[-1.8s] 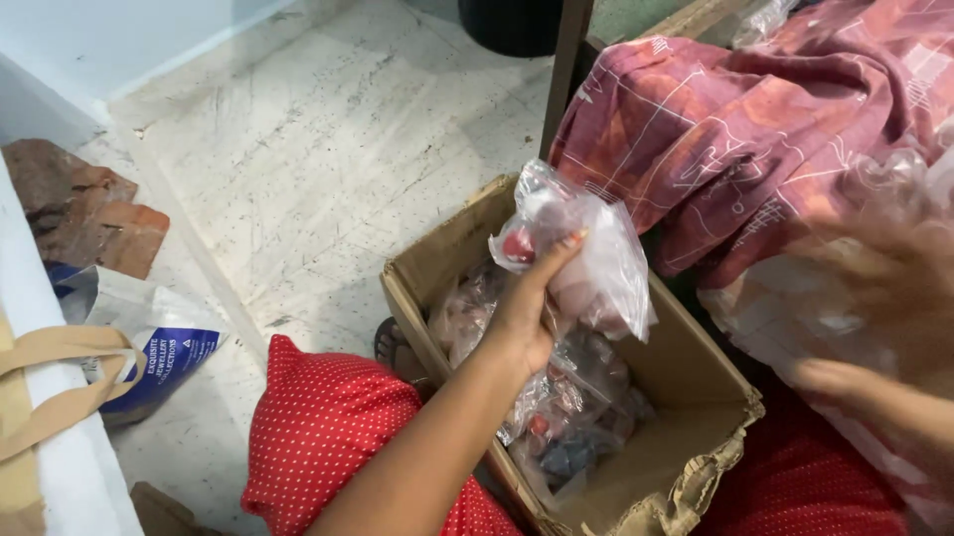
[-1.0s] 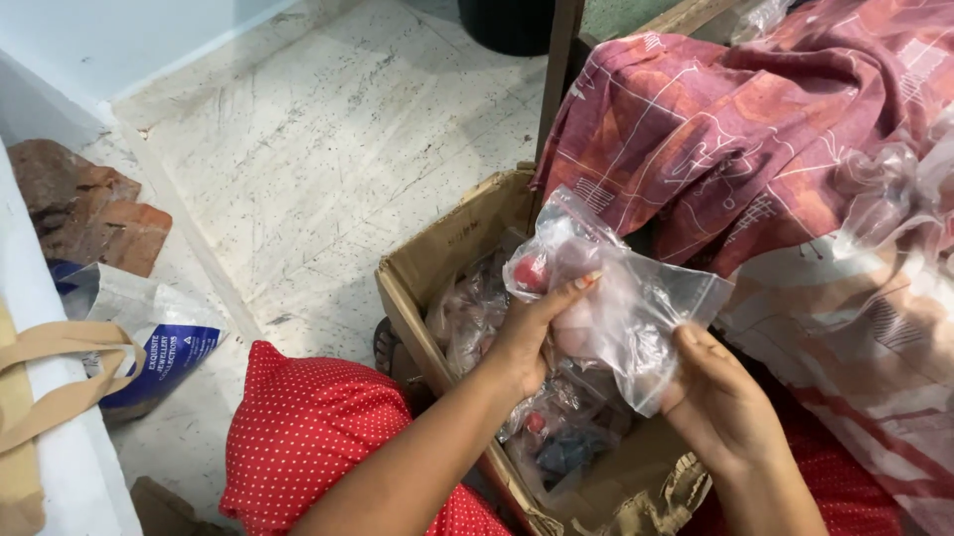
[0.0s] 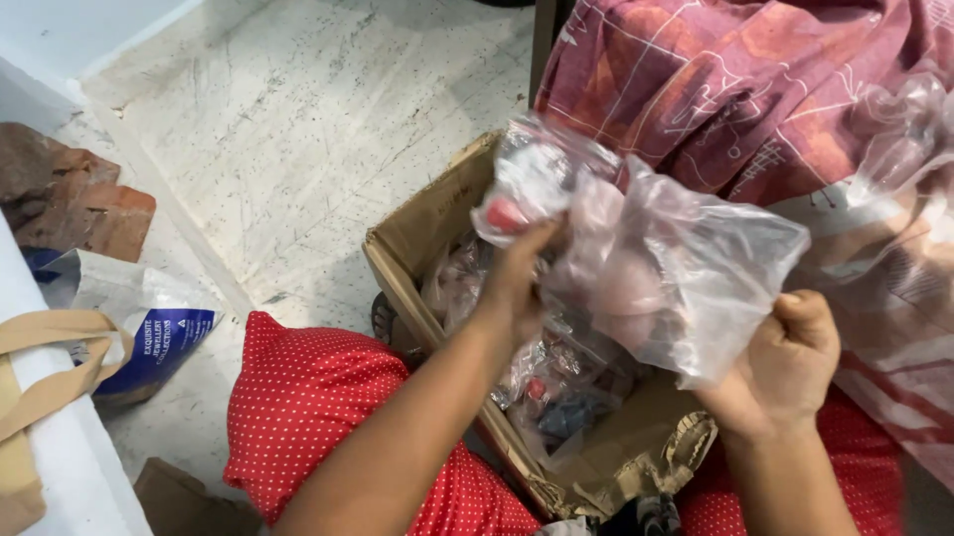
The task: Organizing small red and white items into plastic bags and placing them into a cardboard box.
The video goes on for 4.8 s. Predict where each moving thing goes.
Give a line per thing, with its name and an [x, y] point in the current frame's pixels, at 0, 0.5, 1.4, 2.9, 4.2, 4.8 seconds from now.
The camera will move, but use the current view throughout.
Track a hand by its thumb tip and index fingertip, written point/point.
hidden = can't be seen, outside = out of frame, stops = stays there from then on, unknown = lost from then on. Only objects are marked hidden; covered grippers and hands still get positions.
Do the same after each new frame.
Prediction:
clear zip bag of pink items: [693, 280] [702, 318] [518, 320] hidden hidden hidden
small bag of pale pink items: [587, 231] [453, 111] [438, 104] [593, 354] [568, 389] [565, 403]
zip bag with red ball: [534, 182] [366, 68] [335, 84] [576, 196] [609, 199] [626, 196]
left hand: [552, 223]/[573, 218] [417, 87]/[431, 76] [369, 64]/[399, 55] [573, 239]/[559, 195] [607, 241]/[589, 190] [618, 240]/[600, 188]
right hand: [789, 299]/[741, 266] [790, 332]/[757, 320] [534, 337]/[532, 327] [630, 326]/[610, 302] [574, 392]/[583, 371] [576, 392]/[597, 375]

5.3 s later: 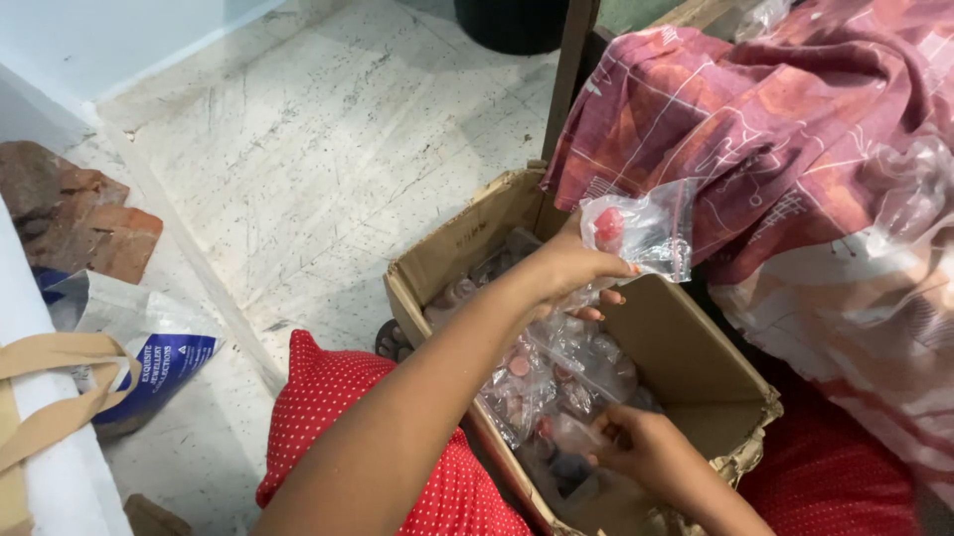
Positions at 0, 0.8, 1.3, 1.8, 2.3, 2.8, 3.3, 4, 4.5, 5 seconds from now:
small bag of pale pink items: [575, 438] [559, 430] [513, 381] [504, 363] hidden hidden hidden hidden hidden hidden
zip bag with red ball: [638, 231] [617, 222] [526, 140] [524, 139] [622, 326] [632, 336] [633, 444] [479, 340] [479, 340] hidden
small bag of whitish items: hidden hidden [496, 223] [493, 224] [533, 258] [573, 293] [513, 190] [535, 208] [625, 383] [603, 396]
left hand: [636, 271]/[614, 222] [612, 262]/[601, 234] [531, 182]/[521, 166] [525, 179]/[515, 165] [585, 359]/[603, 309] [582, 337]/[599, 286] [536, 200]/[506, 168] [551, 223]/[515, 184] [603, 420]/[610, 376] [585, 407]/[576, 379]
right hand: [590, 455]/[599, 437] [593, 449]/[586, 434] [534, 368]/[531, 364] [519, 373]/[509, 367] [600, 365]/[610, 311] [689, 355]/[664, 348] [679, 424]/[695, 418] [562, 448]/[546, 433] [605, 412]/[615, 356] [642, 393]/[639, 386]

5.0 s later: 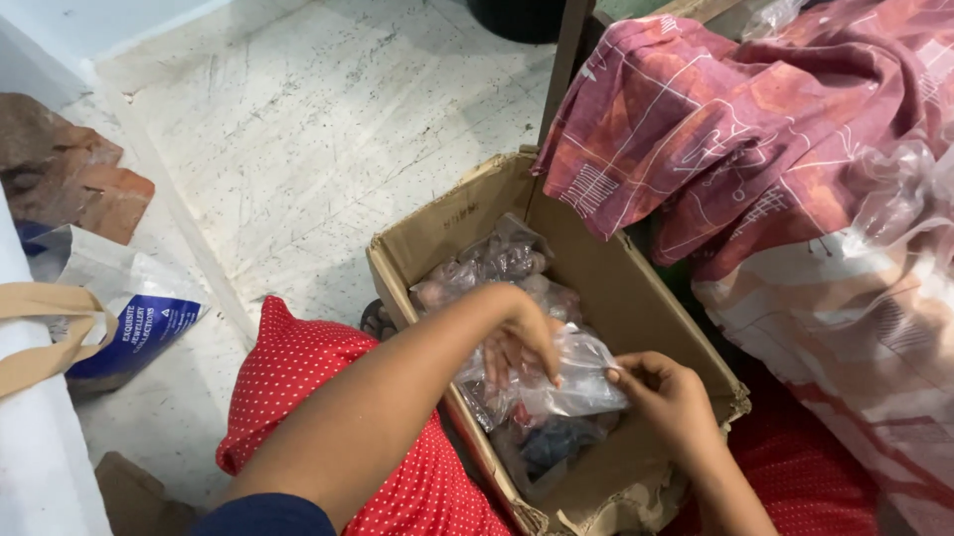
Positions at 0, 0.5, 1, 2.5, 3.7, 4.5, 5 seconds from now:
small bag of whitish items: [574, 377] [625, 372] [533, 324] hidden hidden hidden hidden
small bag of reddish items: hidden hidden hidden hidden [918, 190] [873, 193] [531, 452]
left hand: [555, 385]/[550, 360] [498, 364]/[517, 331] [472, 339]/[465, 336] [526, 343]/[521, 328] [535, 331]/[532, 309] [525, 327]/[525, 307] [526, 315]/[524, 295]
right hand: [612, 375]/[610, 370] [641, 349]/[635, 341] [518, 376]/[515, 338] [595, 373]/[580, 355] [930, 275]/[937, 255] [821, 248]/[818, 242] [567, 451]/[565, 441]

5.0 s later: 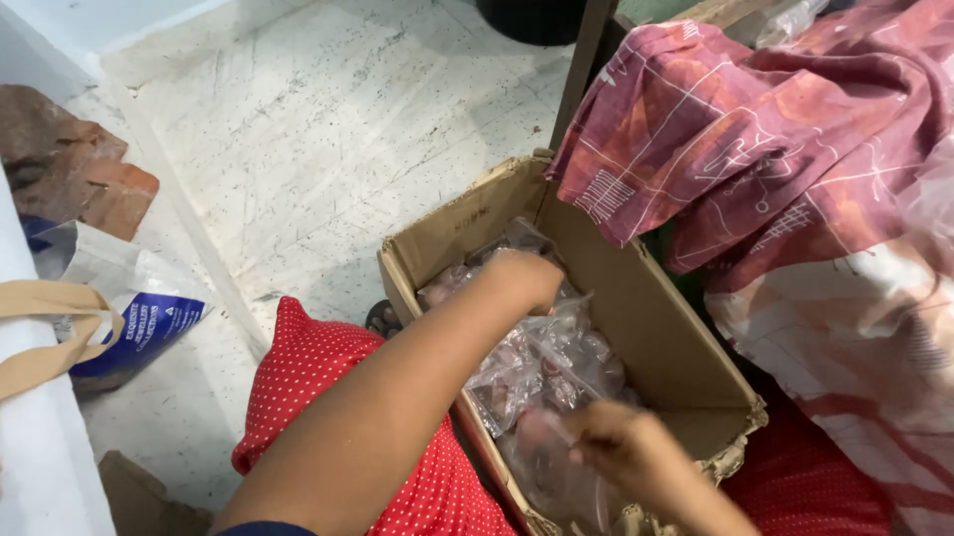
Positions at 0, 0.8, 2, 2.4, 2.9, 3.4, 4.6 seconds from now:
small bag of reddish items: [549, 451] [551, 477] hidden hidden hidden hidden hidden
small bag of red and white items: hidden hidden [940, 279] [615, 410] [594, 379] [571, 369] [508, 366]
right hand: [585, 451]/[583, 440] [571, 488]/[549, 474] outside/[917, 233] [634, 395]/[607, 354] [614, 410]/[602, 383] [597, 413]/[580, 388] [542, 400]/[516, 380]

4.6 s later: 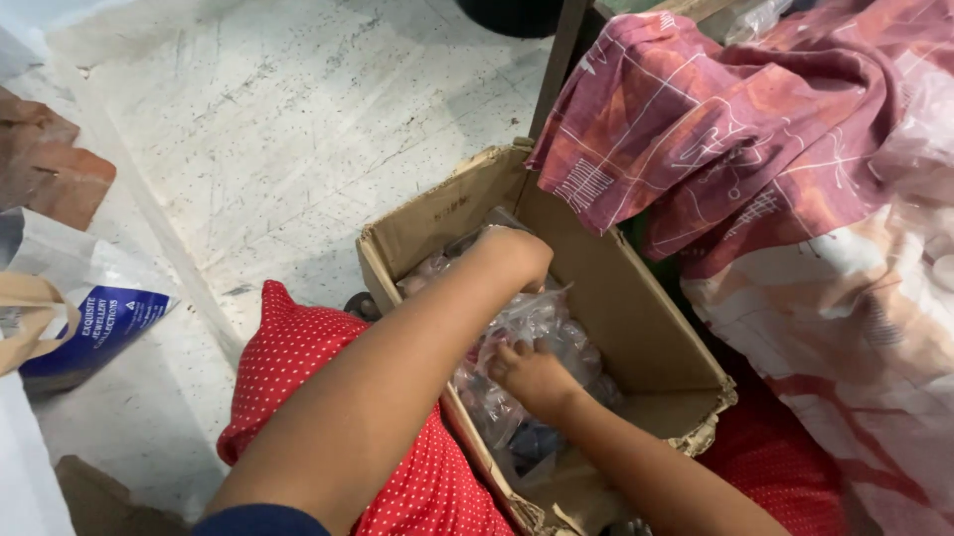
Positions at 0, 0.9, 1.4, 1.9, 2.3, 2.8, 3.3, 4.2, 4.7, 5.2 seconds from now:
small bag with red item: hidden [578, 343] [550, 430] [519, 357] [521, 365] [521, 365] hidden hidden hidden hidden
clear zip pouch: hidden hidden hidden hidden hidden hidden hidden [560, 335] [548, 367] [556, 362]
small bag with white item: hidden hidden hidden hidden hidden hidden hidden outside outside [915, 286]
left hand: [530, 292]/[526, 276] [531, 292]/[523, 273] [526, 282]/[516, 260] [526, 278]/[515, 261] [527, 278]/[518, 259] [527, 283]/[520, 265] [601, 276]/[601, 259] [567, 320]/[569, 312] [536, 345]/[548, 354] [536, 318]/[540, 309]
right hand: [525, 386]/[499, 368] [624, 337]/[609, 310] [598, 450]/[584, 442] [547, 362]/[537, 357] [589, 374]/[577, 355] unknown

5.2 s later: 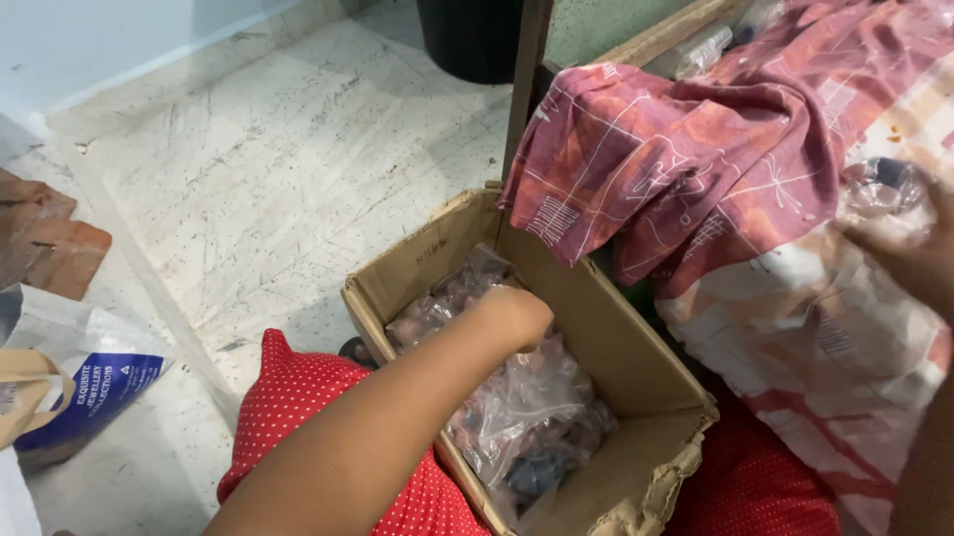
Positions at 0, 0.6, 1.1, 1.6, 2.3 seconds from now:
clear zip pouch: [537, 384] [515, 392] stops
small bag with dark and pink items: [879, 186] [759, 227] [598, 351] [568, 346] [565, 383]
small bag with white item: [860, 287] [819, 317] [628, 400] [617, 407] [670, 414]
left hand: [516, 342]/[521, 333] [619, 318]/[623, 274] [606, 343]/[589, 304] [566, 347]/[571, 334] [550, 386]/[572, 381]

